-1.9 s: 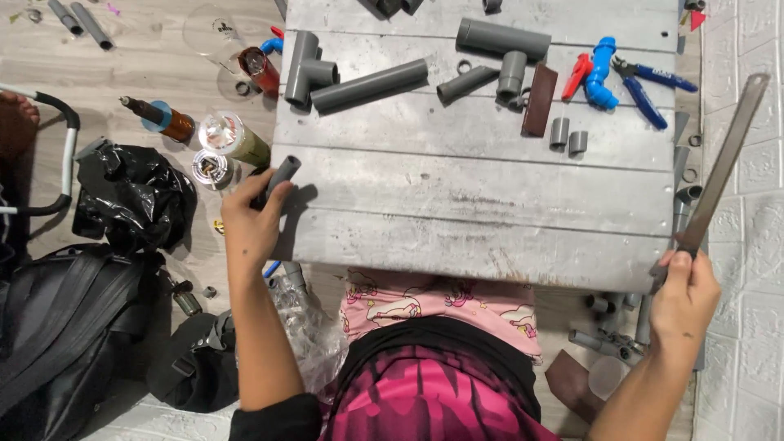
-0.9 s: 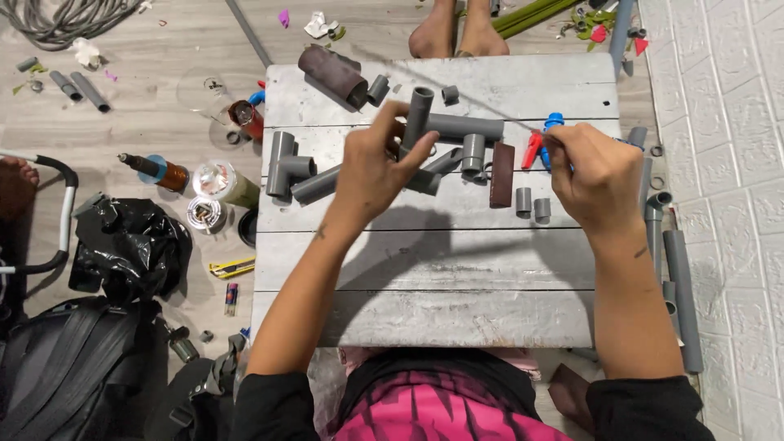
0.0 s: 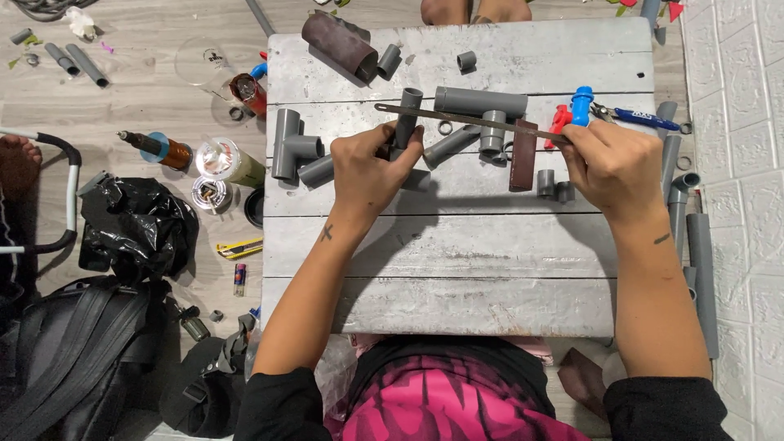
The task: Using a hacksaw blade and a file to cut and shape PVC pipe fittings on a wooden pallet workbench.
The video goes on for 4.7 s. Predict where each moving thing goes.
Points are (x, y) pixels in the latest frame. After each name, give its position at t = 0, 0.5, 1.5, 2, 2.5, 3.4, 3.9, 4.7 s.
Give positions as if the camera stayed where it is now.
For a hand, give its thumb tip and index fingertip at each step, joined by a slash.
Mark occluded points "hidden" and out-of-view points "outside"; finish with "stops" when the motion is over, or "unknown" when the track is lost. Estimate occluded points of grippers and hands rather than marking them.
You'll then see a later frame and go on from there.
hacksaw blade: (472, 121) (460, 121) (456, 129) (458, 124) (446, 125) (444, 122) (465, 116) (483, 96)
gray PVC pipe with tee fitting: (405, 127) (413, 130) (416, 136) (411, 133) (413, 137) (400, 130) (351, 118) (432, 178)
left hand: (417, 134)/(409, 128) (424, 141)/(421, 136) (428, 145)/(426, 144) (422, 144)/(419, 132) (435, 148)/(415, 152) (419, 144)/(391, 161) (368, 120)/(357, 115) (451, 188)/(437, 166)
right hand: (569, 134)/(569, 133) (556, 138)/(553, 129) (553, 145)/(551, 143) (553, 143)/(550, 138) (540, 134)/(541, 142) (539, 135)/(534, 144) (549, 129)/(548, 138) (562, 140)/(553, 150)

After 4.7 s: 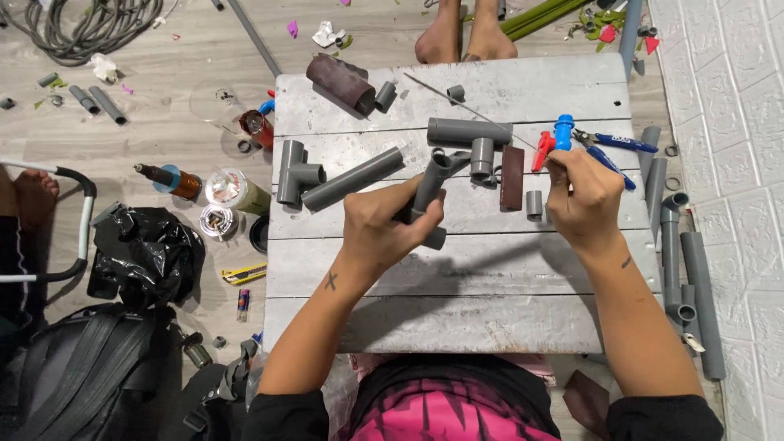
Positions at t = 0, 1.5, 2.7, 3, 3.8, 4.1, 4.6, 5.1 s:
hacksaw blade: (475, 114) (416, 151) (432, 143) (429, 141) (428, 139) (423, 140) (435, 139) (440, 143)
gray PVC pipe with tee fitting: (428, 189) (437, 177) (399, 153) (406, 152) (405, 150) (412, 155) (404, 146) (415, 152)
left hand: (445, 198)/(432, 178) (450, 184)/(434, 188) (410, 160)/(400, 166) (419, 162)/(408, 167) (415, 160)/(407, 159) (427, 170)/(418, 169) (417, 157)/(404, 170) (431, 160)/(422, 163)
right hand: (550, 153)/(543, 162) (502, 174)/(504, 171) (521, 162)/(518, 161) (518, 163)/(515, 162) (526, 160)/(518, 164) (517, 164)/(511, 164) (535, 159)/(524, 163) (530, 158)/(528, 168)

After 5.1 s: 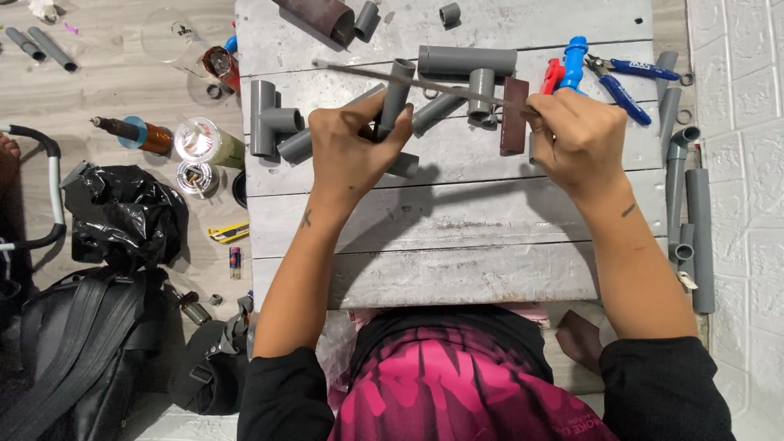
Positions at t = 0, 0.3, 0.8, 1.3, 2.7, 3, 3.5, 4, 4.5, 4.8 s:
hacksaw blade: (424, 86) (410, 92) (422, 85) (414, 84) (405, 90) (402, 90) (424, 82) (429, 89) (418, 88) (409, 91)
gray PVC pipe with tee fitting: (393, 100) (400, 106) (385, 98) (385, 97) (401, 112) (400, 111) (356, 97) (351, 98) (372, 99) (379, 107)
left hand: (413, 110)/(402, 114) (414, 121)/(408, 103) (400, 103)/(382, 132) (395, 110)/(390, 101) (414, 119)/(398, 135) (419, 117)/(402, 132) (373, 100)/(364, 78) (370, 104)/(363, 88) (383, 115)/(376, 93) (400, 121)/(382, 136)
right hand: (531, 98)/(528, 110) (521, 104)/(519, 111) (535, 100)/(529, 107) (531, 109)/(523, 105) (523, 104)/(513, 110) (516, 106)/(508, 112) (521, 99)/(525, 108) (548, 97)/(537, 97) (532, 96)/(524, 99) (522, 99)/(515, 107)

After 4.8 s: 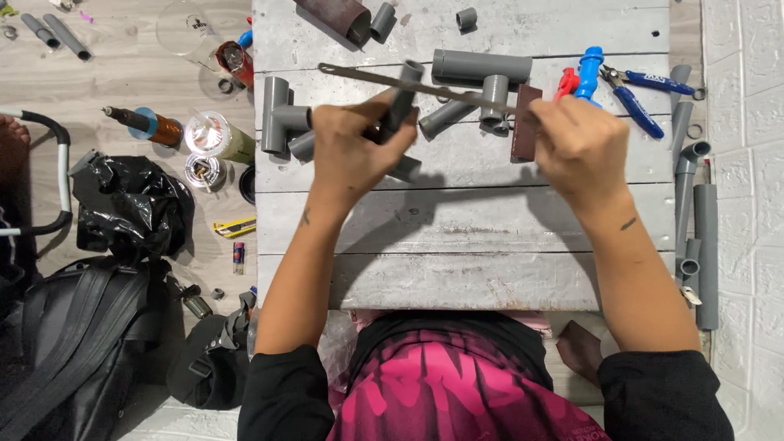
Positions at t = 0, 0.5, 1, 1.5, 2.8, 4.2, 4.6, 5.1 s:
hacksaw blade: (429, 91) (423, 93) (424, 89) (425, 75) (415, 89) (437, 87) (426, 86) (426, 88)
gray PVC pipe with tee fitting: (401, 104) (413, 111) (419, 112) (418, 112) (412, 112) (392, 100) stops
left hand: (420, 119)/(401, 133) (427, 125)/(422, 113) (434, 116)/(424, 122) (435, 120)/(420, 122) (432, 118)/(406, 139) (410, 116)/(391, 135) (408, 117)/(387, 139) (408, 118)/(382, 141)

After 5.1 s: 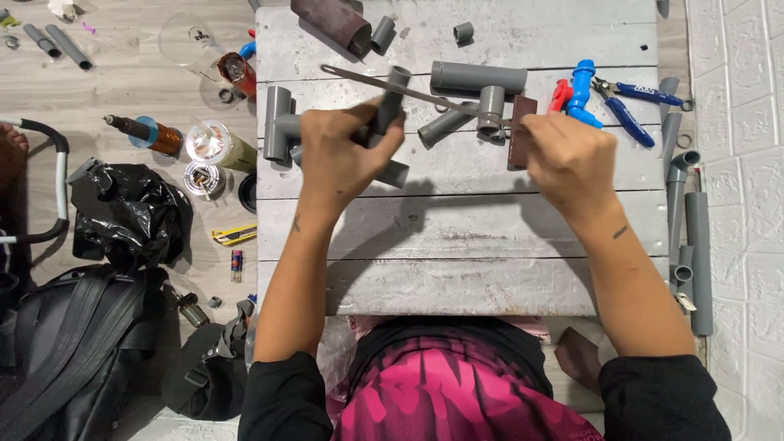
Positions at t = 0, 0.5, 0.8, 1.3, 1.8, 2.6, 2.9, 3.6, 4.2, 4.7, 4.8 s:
hacksaw blade: (421, 96) (412, 103) (408, 95) (398, 98) (384, 88) (389, 109) (410, 98) (422, 97) (401, 96) stops
gray PVC pipe with tee fitting: (388, 107) (416, 123) (419, 120) (440, 134) (458, 144) (453, 143) (430, 128) (377, 110) (401, 123) (406, 125) (416, 128)
left hand: (404, 124)/(380, 146) (424, 134)/(411, 142) (429, 126)/(413, 145) (433, 138)/(416, 153) (455, 147)/(435, 164) (466, 143)/(444, 162) (443, 138)/(429, 150) (390, 111)/(377, 136) (408, 127)/(394, 145) (416, 130)/(393, 154) (425, 130)/(399, 157)
right hand: (541, 121)/(524, 125) (516, 125)/(514, 131) (509, 127)/(512, 130) (503, 124)/(506, 128) (492, 128)/(496, 131) (492, 135)/(494, 139) (507, 130)/(509, 134) (516, 123)/(514, 127) (500, 123)/(500, 130) (494, 130)/(497, 133) (493, 130)/(496, 133)

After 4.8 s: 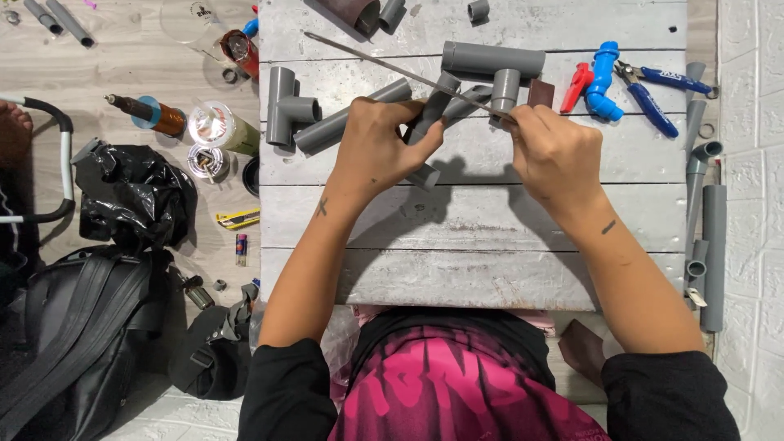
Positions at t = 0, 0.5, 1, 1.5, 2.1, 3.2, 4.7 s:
hacksaw blade: (409, 75) (396, 69) (393, 67) (413, 69) (422, 72) (413, 73) (490, 118)
gray PVC pipe with tee fitting: (431, 111) (446, 121) (453, 124) (403, 96) (360, 81) (377, 88) (422, 115)
left hand: (442, 113)/(412, 143) (454, 127)/(433, 143) (460, 132)/(441, 140) (420, 107)/(402, 124) (371, 92)/(365, 88) (387, 100)/(381, 94) (436, 122)/(426, 126)
right hand: (513, 114)/(515, 118) (501, 114)/(505, 120) (500, 116)/(503, 122) (512, 111)/(518, 120) (526, 120)/(520, 118) (520, 109)/(520, 114) (529, 117)/(519, 119)

